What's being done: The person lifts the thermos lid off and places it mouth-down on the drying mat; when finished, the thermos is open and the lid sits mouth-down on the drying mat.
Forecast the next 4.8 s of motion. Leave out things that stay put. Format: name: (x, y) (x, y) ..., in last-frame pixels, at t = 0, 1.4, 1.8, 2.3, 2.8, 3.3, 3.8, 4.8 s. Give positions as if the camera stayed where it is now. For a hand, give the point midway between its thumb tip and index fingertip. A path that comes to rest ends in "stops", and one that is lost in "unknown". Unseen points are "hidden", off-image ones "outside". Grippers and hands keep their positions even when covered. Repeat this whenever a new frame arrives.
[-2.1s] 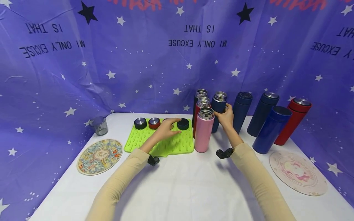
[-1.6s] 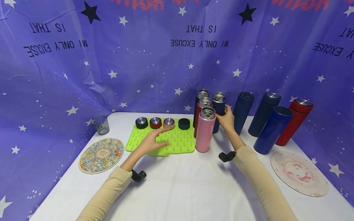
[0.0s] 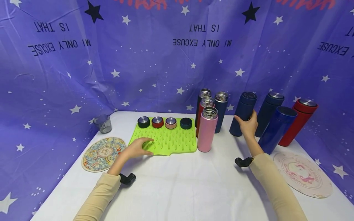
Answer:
navy thermos body: (242, 116) (242, 125) (237, 132) (219, 139) (206, 137) (204, 141) (205, 140) (209, 139)
navy thermos lid: (249, 98) (251, 102) (243, 109) (215, 119) (188, 125) (182, 133) stops
left hand: (152, 148) (159, 133) (169, 124) (176, 122) (181, 127) (184, 134) stops
right hand: (243, 111) (244, 120) (236, 128) (217, 137) (200, 138) (198, 142) (199, 140) (202, 140)

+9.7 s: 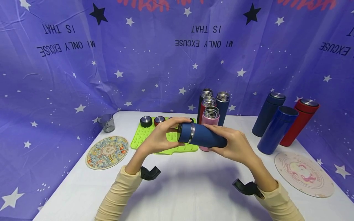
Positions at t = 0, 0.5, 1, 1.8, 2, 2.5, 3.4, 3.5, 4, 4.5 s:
navy thermos body: (212, 137) (214, 134) (213, 135) (215, 131) (218, 131) (226, 130) (231, 119) (230, 119) (225, 121) (224, 122)
navy thermos lid: (185, 133) (186, 129) (185, 128) (175, 124) (171, 126) (155, 129) (142, 132) stops
left hand: (186, 133) (186, 131) (185, 130) (176, 125) (173, 126) (156, 129) (143, 131) (142, 132) (142, 134) (143, 131)
right hand: (206, 139) (208, 136) (209, 136) (214, 131) (216, 130) (225, 126) (233, 115) (232, 115) (227, 117) (224, 118)

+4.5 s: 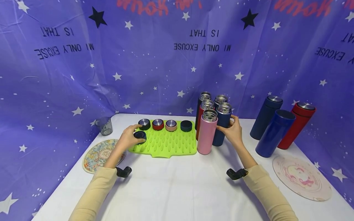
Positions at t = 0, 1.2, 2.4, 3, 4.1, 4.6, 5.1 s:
glossy blue thermos body: (272, 137) (272, 137) (272, 136) (270, 137) (221, 144) (207, 147) (205, 148)
glossy blue thermos lid: (284, 117) (284, 117) (285, 118) (282, 116) (220, 120) (192, 127) (187, 140)
left hand: (141, 133) (153, 150) (153, 151) (156, 144) (186, 128) (188, 131) (190, 142)
right hand: (223, 121) (252, 134) (281, 128) (276, 129) (220, 136) (201, 142) (198, 148)

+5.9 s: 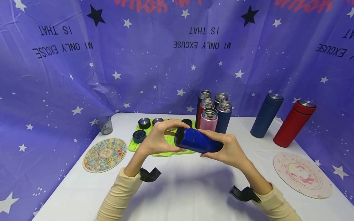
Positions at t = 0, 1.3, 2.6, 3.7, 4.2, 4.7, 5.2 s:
left hand: (185, 139) (189, 133) (191, 141) (190, 139) (188, 135) (189, 135) (188, 139)

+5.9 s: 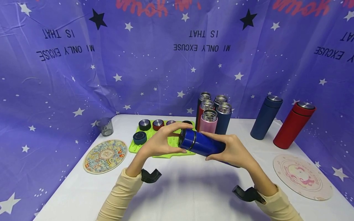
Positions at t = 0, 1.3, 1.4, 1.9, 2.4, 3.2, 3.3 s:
glossy blue thermos body: (210, 146) (211, 140) (211, 140) (214, 137) (222, 135) (228, 133) (229, 132)
glossy blue thermos lid: (187, 139) (185, 133) (184, 133) (176, 126) (166, 128) (158, 135) (158, 136)
left hand: (188, 140) (184, 134) (184, 133) (178, 127) (167, 128) (159, 135) (159, 135)
right hand: (203, 147) (206, 142) (207, 142) (212, 137) (219, 131) (229, 128) (231, 128)

